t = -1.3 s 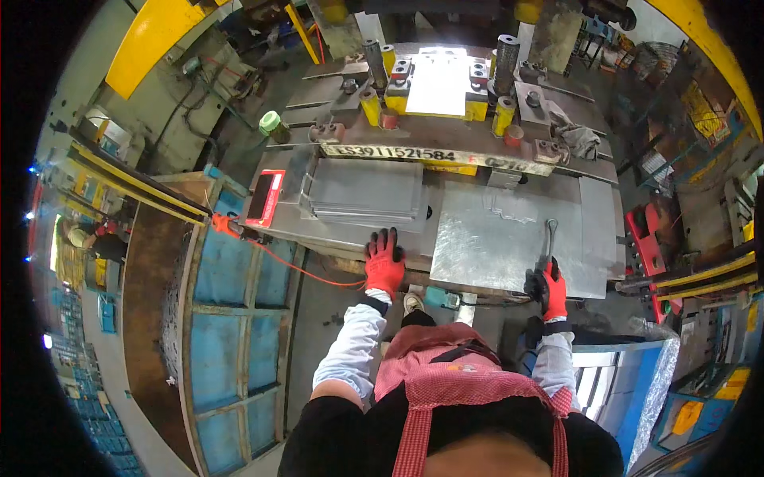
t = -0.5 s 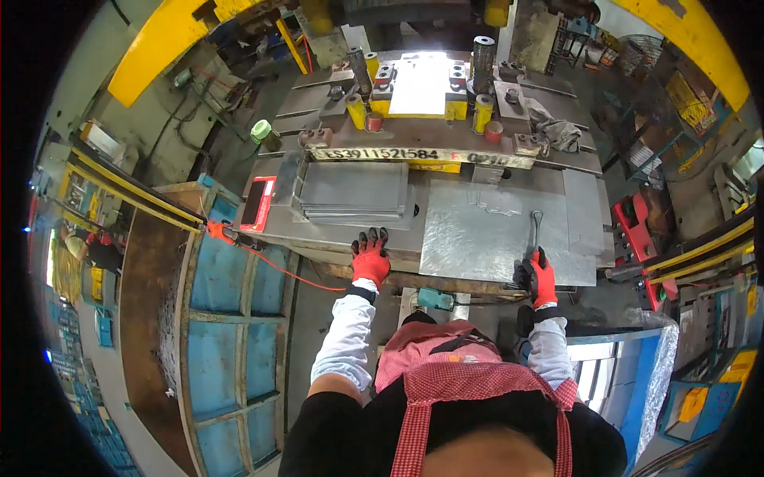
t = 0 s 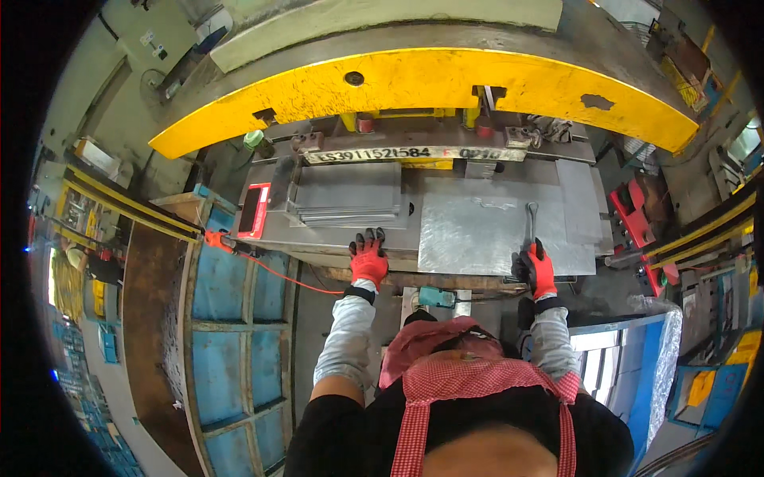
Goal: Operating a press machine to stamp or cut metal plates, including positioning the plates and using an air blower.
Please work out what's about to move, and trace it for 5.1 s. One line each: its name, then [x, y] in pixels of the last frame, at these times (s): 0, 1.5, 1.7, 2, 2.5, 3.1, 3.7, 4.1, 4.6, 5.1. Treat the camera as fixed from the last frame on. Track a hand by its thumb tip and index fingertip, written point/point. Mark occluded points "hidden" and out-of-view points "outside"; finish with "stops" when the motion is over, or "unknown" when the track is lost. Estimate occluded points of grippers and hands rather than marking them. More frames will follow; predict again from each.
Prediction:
metal pickup wand with round tip: [531, 228] [520, 213] [519, 216] [492, 181] [458, 142] [453, 95] [532, 233] stops
rectangular metal sheet: hidden [410, 87] [399, 98] [386, 161] [426, 148] [408, 105] [406, 99] stops
left hand: [383, 255]/[380, 235] [401, 106]/[411, 103] [380, 119]/[383, 117] [347, 134]/[350, 130] [353, 104]/[373, 101] [392, 129]/[418, 129] [389, 126]/[411, 125] stops
right hand: [525, 252]/[528, 251] [523, 235]/[522, 224] [524, 242]/[524, 235] [508, 233]/[514, 189] [475, 178]/[467, 162] [458, 120]/[459, 111] [532, 261]/[539, 242] [530, 261]/[536, 243] [532, 260]/[536, 245] [529, 259]/[529, 252]

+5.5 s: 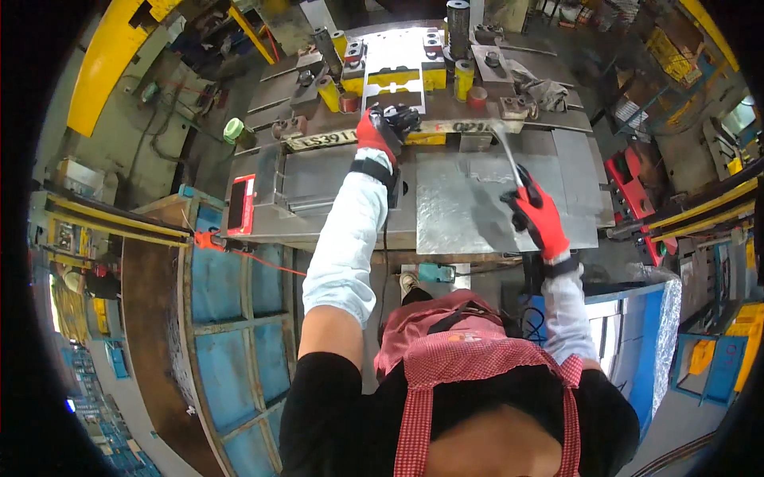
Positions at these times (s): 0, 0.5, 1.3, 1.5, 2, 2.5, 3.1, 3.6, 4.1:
metal pickup wand with round tip: [513, 167] [419, 45] [525, 185] [497, 177] [401, 155] [405, 205] [447, 123] [449, 121] [543, 212]
rectangular metal sheet: [393, 72] [399, 76] [230, 277] [151, 336] hidden hidden hidden hidden hidden
rectangular metal sheet: [322, 176] [322, 176] [322, 176] [322, 176] [322, 176] [322, 209] [390, 68] [394, 70] [396, 70]
small notched metal blank: hidden [395, 39] [497, 175] hidden hidden hidden hidden hidden hidden
left hand: [378, 106]/[399, 103] [388, 105]/[412, 106] [235, 332]/[238, 316] [174, 345]/[175, 331] [333, 222]/[354, 217] [336, 230]/[342, 220] [378, 83]/[388, 82] [384, 99]/[398, 94] [381, 99]/[388, 89]
right hand: [516, 198]/[517, 175] [437, 73]/[430, 70] [526, 210]/[523, 209] [504, 204]/[501, 199] [418, 169]/[422, 167] [444, 224]/[428, 199] [463, 154]/[455, 148] [465, 156]/[458, 157] [538, 237]/[539, 230]

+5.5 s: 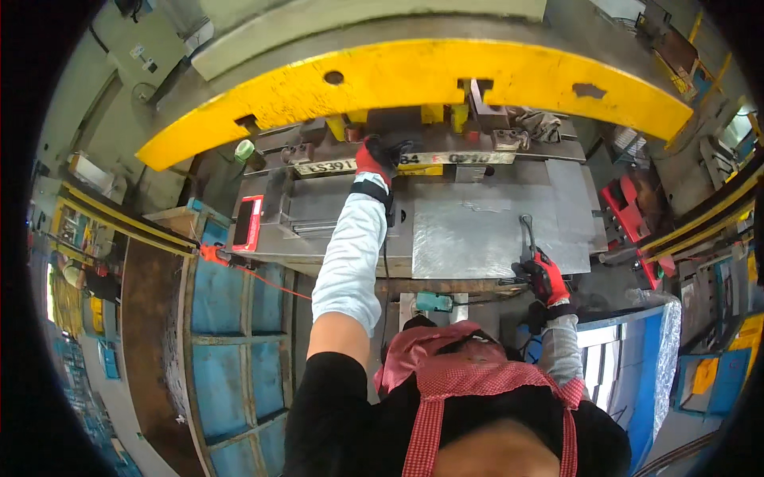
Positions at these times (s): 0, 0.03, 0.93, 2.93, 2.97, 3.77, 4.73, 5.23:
metal pickup wand with round tip: [530, 240] [534, 241] [422, 80] [534, 237] [533, 236] [534, 236] [429, 76] [506, 221]
rectangular metal sheet: [395, 126] [402, 124] [410, 113] [399, 91] [399, 91] [399, 91] [416, 92] [387, 104]
small notched metal blank: hidden hidden [405, 72] [488, 200] [488, 200] [488, 200] hidden hidden
small notched metal blank: hidden hidden hidden hidden hidden hidden [415, 72] [484, 200]
left hand: [375, 137]/[384, 131] [380, 135]/[389, 130] [388, 132]/[399, 129] [376, 259]/[368, 242] [376, 259]/[367, 243] [374, 258]/[366, 242] [403, 121]/[418, 122] [372, 137]/[372, 129]
right hand: [529, 262]/[530, 259] [530, 263]/[530, 260] [432, 106]/[425, 103] [527, 261]/[527, 259] [527, 260]/[527, 258] [528, 260]/[528, 251] [430, 93]/[422, 96] [511, 243]/[511, 239]

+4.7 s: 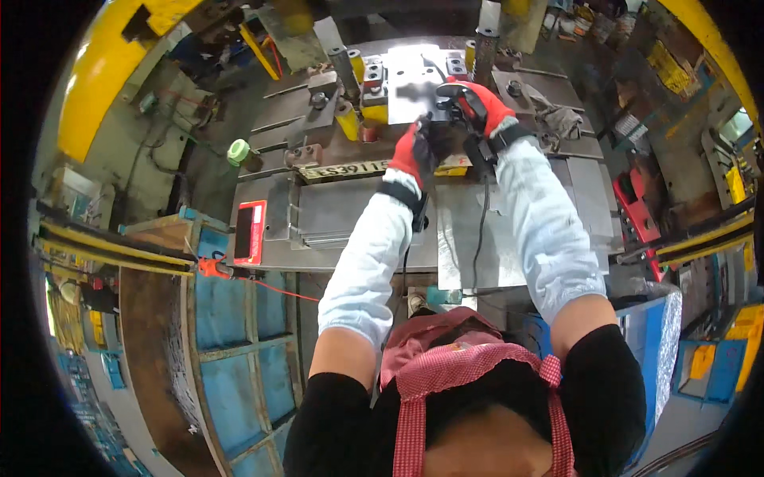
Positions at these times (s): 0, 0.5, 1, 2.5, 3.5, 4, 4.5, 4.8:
metal pickup wand with round tip: [438, 72] [524, 225] [464, 224] [551, 239] [549, 237] [548, 240] [556, 213] [444, 102]
rectangular metal sheet: [415, 86] [384, 103] [411, 215] [401, 101] [399, 94] [396, 102] [384, 105] [398, 109]
small notched metal blank: [413, 63] [496, 201] hidden [505, 207] [505, 207] [505, 207] [505, 207] hidden
left hand: [408, 123]/[424, 122] [375, 146]/[373, 136] [379, 163]/[388, 158] [384, 140]/[408, 136] [382, 140]/[402, 137] [377, 140]/[398, 135] [382, 139]/[399, 134] [384, 144]/[413, 142]
right hand: [440, 92]/[431, 94] [531, 249]/[530, 243] [504, 269]/[500, 221] [547, 262]/[546, 254] [544, 262]/[544, 250] [546, 262]/[545, 254] [550, 246]/[552, 235] [459, 134]/[456, 126]

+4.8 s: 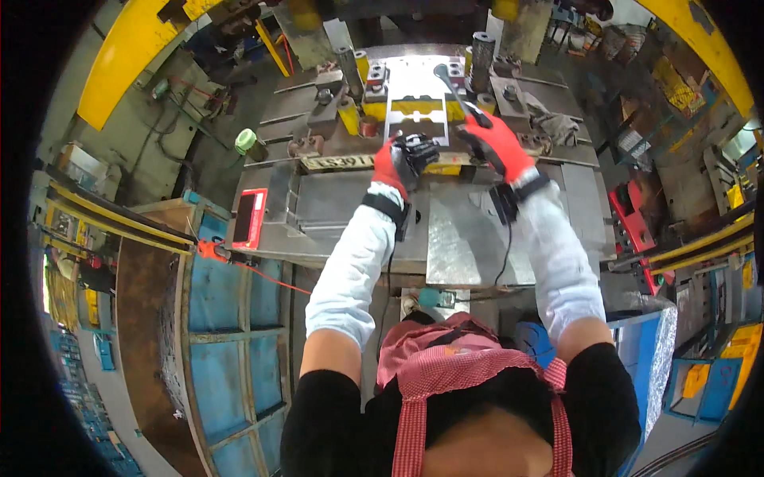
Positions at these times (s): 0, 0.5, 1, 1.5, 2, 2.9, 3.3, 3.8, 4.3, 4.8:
metal pickup wand with round tip: [458, 99] [519, 154] [529, 216] [438, 211] [417, 171] [479, 162] [472, 164] [544, 227] [548, 245] [548, 245]
rectangular metal sheet: [417, 104] [398, 131] [269, 299] hidden hidden hidden hidden hidden hidden hidden
rectangular metal sheet: [337, 199] [337, 199] [337, 199] [337, 199] [338, 191] [422, 98] stops
small notched metal blank: [420, 74] [496, 122] [507, 210] hidden hidden hidden hidden hidden hidden hidden
left hand: [400, 132]/[427, 135] [371, 185]/[376, 181] [260, 339]/[264, 331] [294, 278]/[308, 272] [362, 217]/[376, 203] [404, 109]/[415, 110] [408, 131]/[425, 131] [405, 128]/[417, 124] stops
right hand: [470, 129]/[468, 123] [520, 187]/[518, 168] [534, 245]/[536, 245] [459, 238]/[455, 229] [438, 207]/[432, 190] [496, 200]/[491, 191] [491, 199]/[486, 200] [540, 255]/[537, 250] [541, 269]/[538, 270] [542, 274]/[537, 270]

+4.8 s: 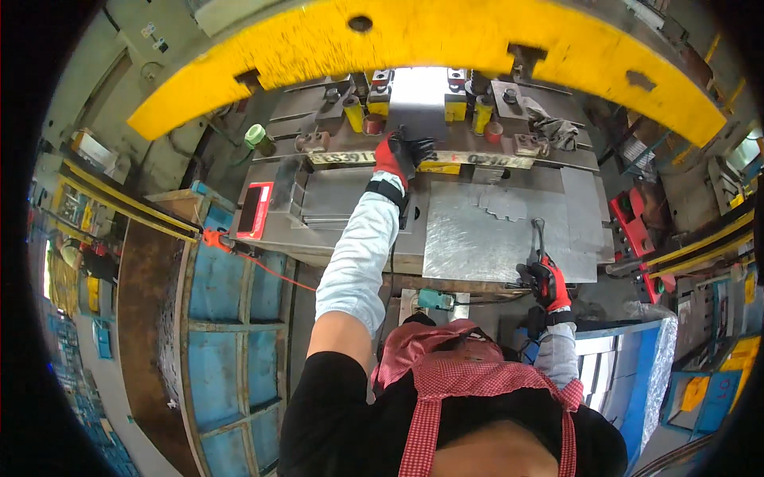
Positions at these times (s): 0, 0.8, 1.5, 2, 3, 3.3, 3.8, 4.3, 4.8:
metal pickup wand with round tip: [541, 243] [551, 241] [459, 97] [510, 226] [548, 231] [549, 231] [549, 231] [553, 233] [441, 80]
rectangular metal sheet: [417, 101] [416, 103] [413, 108] [420, 86] stops
small notched metal blank: hidden hidden [436, 71] [498, 205] [500, 203] [500, 203] [500, 203] [500, 203] hidden
left hand: [400, 128]/[412, 126] [401, 128]/[413, 126] [396, 132]/[416, 136] [403, 103]/[418, 102] [385, 253]/[380, 238] [385, 253]/[380, 238] [385, 252]/[380, 237] [388, 253]/[380, 237] [421, 152]/[428, 152]
right hand: [535, 272]/[530, 268] [540, 264]/[540, 259] [465, 140]/[465, 130] [511, 248]/[512, 246] [537, 251]/[539, 253] [537, 251]/[542, 256] [537, 249]/[541, 256] [542, 252]/[543, 254] [457, 105]/[453, 104]

